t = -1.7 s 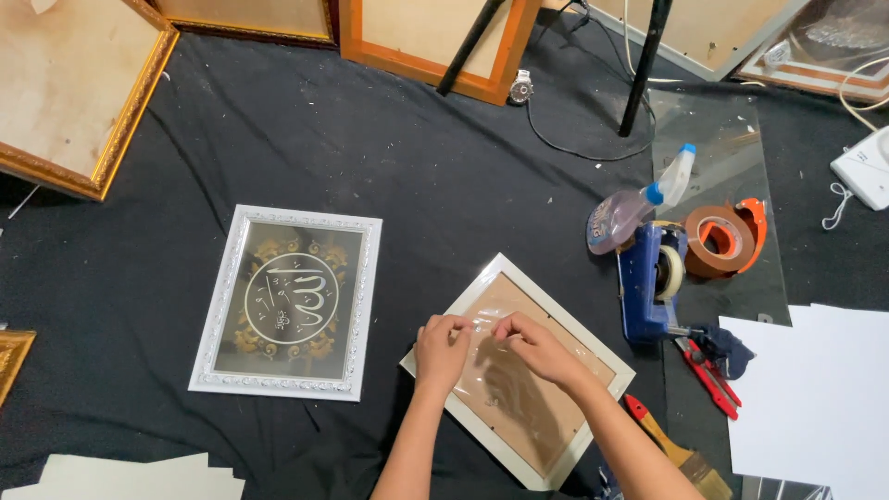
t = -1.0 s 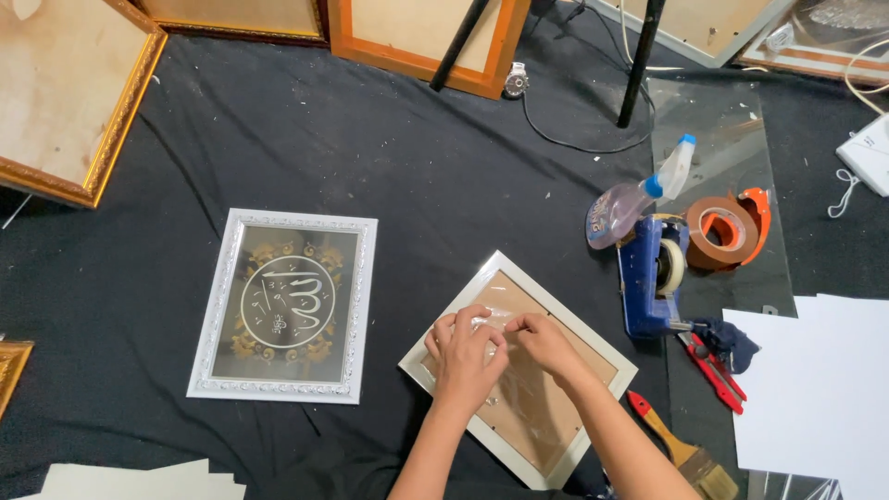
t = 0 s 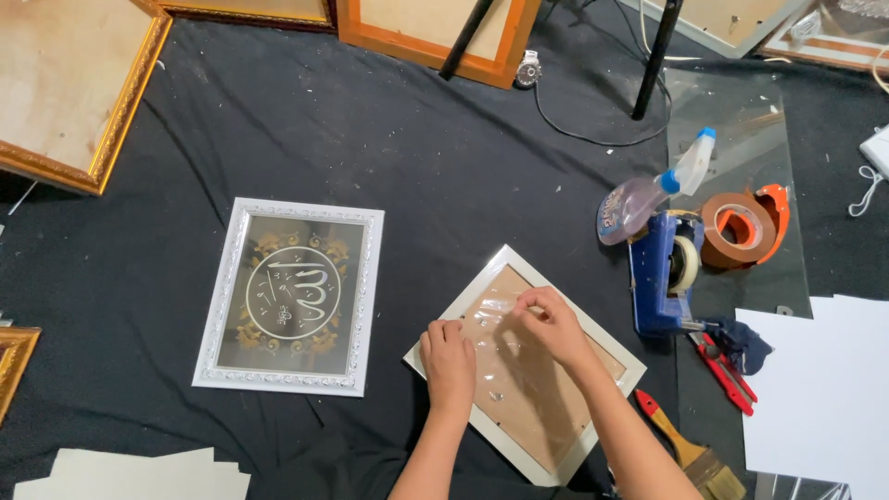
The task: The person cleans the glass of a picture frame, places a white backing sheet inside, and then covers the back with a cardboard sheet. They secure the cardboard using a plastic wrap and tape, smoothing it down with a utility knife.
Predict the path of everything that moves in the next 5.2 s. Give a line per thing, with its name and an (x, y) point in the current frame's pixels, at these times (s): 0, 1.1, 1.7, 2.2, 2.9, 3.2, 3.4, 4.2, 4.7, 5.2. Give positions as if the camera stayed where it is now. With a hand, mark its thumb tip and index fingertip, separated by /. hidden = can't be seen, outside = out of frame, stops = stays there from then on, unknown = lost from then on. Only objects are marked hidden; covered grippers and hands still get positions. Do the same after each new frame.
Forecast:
left hand: (466, 343)/(463, 329) (483, 338)/(475, 311) (480, 342)/(483, 300) (476, 342)/(479, 298) (476, 341)/(475, 297) (476, 342)/(473, 298) (476, 341)/(473, 297) (485, 332)/(470, 297) (482, 332)/(470, 295) (475, 326)/(463, 298)
right hand: (516, 314)/(515, 315) (506, 347)/(508, 347) (490, 323)/(492, 325) (489, 316)/(490, 319) (487, 315)/(490, 317) (488, 315)/(490, 315) (488, 315)/(489, 315) (486, 322)/(489, 309) (488, 310)/(483, 295) (487, 312)/(490, 306)

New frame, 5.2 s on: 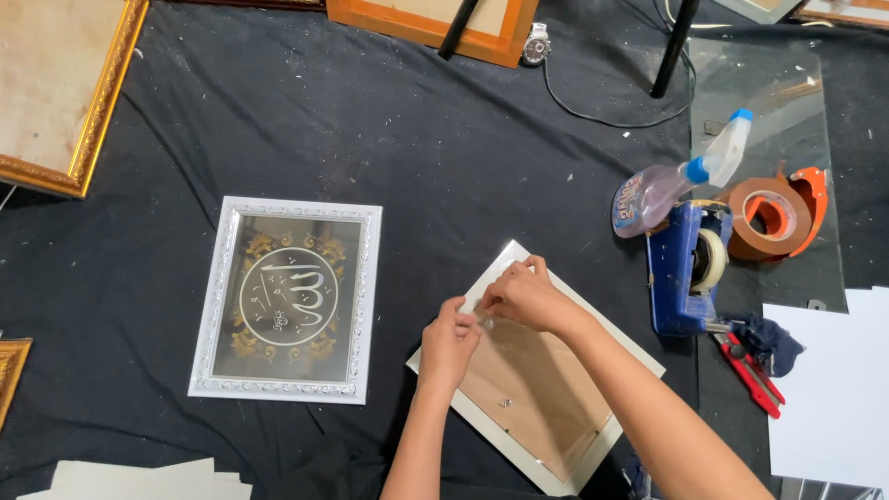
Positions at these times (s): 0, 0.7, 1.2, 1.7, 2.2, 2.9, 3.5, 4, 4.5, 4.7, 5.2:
left hand: (476, 333)/(463, 302) (456, 356)/(454, 358) (440, 360)/(441, 366) (429, 353)/(433, 355) (431, 353)/(428, 355) (477, 337)/(463, 323) (462, 329)/(463, 337) (462, 330)/(464, 334) (456, 324)/(453, 330) stops
right hand: (489, 317)/(492, 311) (517, 299)/(524, 295) (514, 281)/(514, 284) (512, 272)/(509, 281) (506, 271)/(512, 280) (512, 280)/(507, 281) (491, 297)/(495, 294) (480, 307)/(489, 303) (479, 302)/(485, 298) (475, 302)/(484, 299) (470, 300)/(484, 297)

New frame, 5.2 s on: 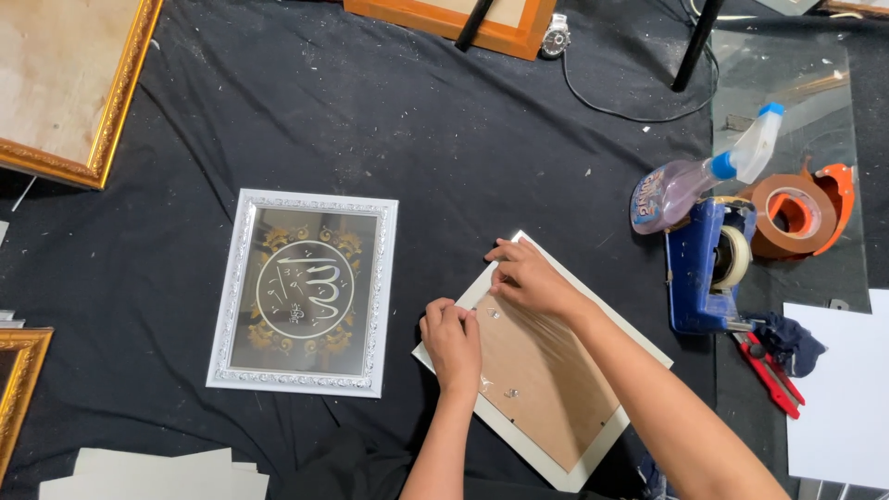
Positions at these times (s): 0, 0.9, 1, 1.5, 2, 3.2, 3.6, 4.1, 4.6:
left hand: (471, 315)/(466, 324) (475, 313)/(475, 316) stops

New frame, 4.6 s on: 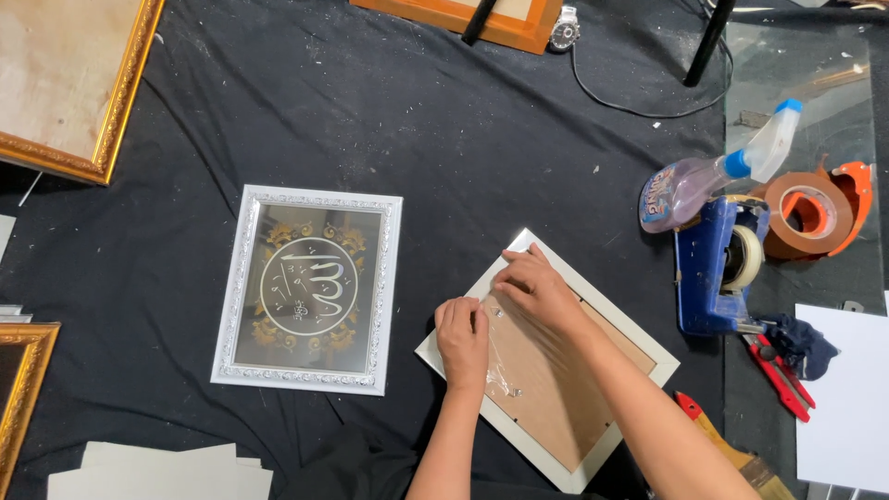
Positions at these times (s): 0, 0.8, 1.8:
left hand: (478, 308)/(478, 314) (474, 309)/(479, 318) (458, 309)/(459, 289)

